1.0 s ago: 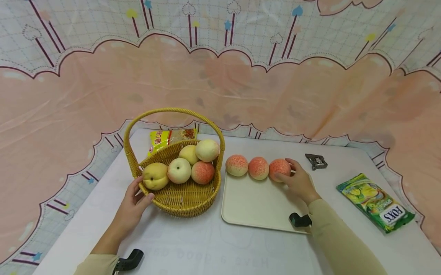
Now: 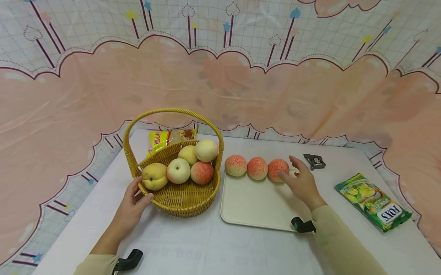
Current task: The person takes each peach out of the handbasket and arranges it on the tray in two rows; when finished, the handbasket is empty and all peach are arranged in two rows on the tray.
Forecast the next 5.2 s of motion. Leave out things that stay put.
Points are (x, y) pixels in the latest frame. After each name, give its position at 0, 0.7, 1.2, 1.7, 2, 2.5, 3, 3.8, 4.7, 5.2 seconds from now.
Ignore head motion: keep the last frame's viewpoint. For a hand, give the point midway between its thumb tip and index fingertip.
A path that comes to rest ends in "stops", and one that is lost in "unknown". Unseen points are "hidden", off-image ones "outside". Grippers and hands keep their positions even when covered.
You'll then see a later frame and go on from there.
right hand: (279, 163) (242, 173) (211, 182) (195, 181) (186, 178) (175, 172) stops

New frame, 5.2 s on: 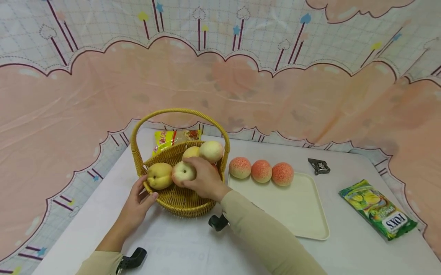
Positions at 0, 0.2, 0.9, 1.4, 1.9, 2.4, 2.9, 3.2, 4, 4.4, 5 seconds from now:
cream and pink peach: (184, 173) (187, 175) (204, 178) (221, 180) (222, 182) (224, 182) (226, 183) (229, 184) (228, 182) stops
right hand: (179, 170) (181, 171) (201, 177) (216, 178) (219, 178) (218, 179) (220, 181) (222, 181) (222, 181) stops

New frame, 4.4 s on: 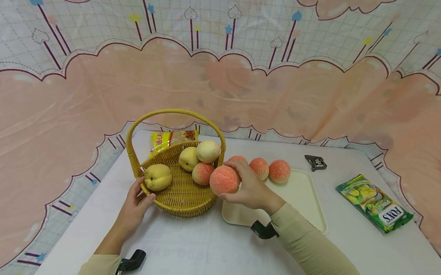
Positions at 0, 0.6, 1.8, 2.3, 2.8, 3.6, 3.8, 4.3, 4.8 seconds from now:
cream and pink peach: (225, 181) (226, 179) (276, 173) (298, 173) (306, 175) (302, 177) stops
right hand: (218, 179) (221, 178) (274, 174) (297, 173) (304, 174) (300, 175) stops

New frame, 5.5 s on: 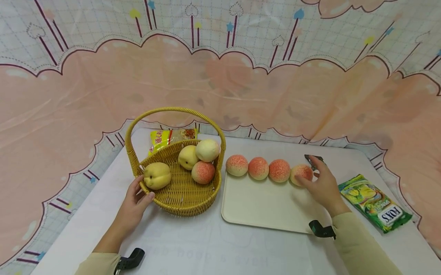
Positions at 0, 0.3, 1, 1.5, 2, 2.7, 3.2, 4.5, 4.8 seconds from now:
yellow peach with red blush: (157, 176) (157, 176) (157, 176) (157, 176) (157, 176) (157, 176) (157, 177) (162, 184) (165, 182)
right hand: (297, 165) (277, 168) (223, 178) (188, 172) (171, 168) (156, 170) (153, 173) (158, 181) (161, 179)

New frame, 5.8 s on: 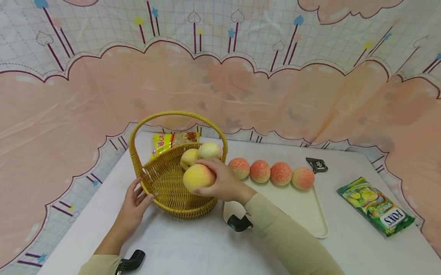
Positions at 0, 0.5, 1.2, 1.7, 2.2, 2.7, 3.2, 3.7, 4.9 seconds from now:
yellow peach with red blush: (198, 179) (223, 184) (244, 185) (241, 191) (241, 191) (239, 190) (238, 191) (239, 191) (240, 188)
right hand: (190, 176) (215, 182) (233, 182) (230, 189) (230, 189) (229, 187) (228, 187) (236, 186) (222, 181)

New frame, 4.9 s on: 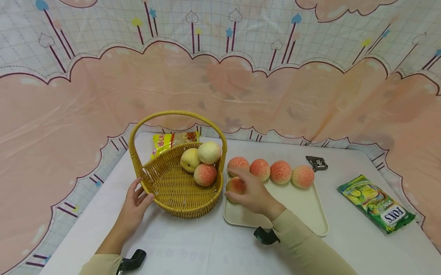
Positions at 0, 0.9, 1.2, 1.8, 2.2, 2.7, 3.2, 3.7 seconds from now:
red speckled peach: (205, 175) (205, 175) (202, 176) (202, 180) (202, 181) (201, 187) stops
right hand: (222, 180) (190, 177) (190, 176) (191, 178) (193, 177) (193, 178) (194, 180) (193, 183)

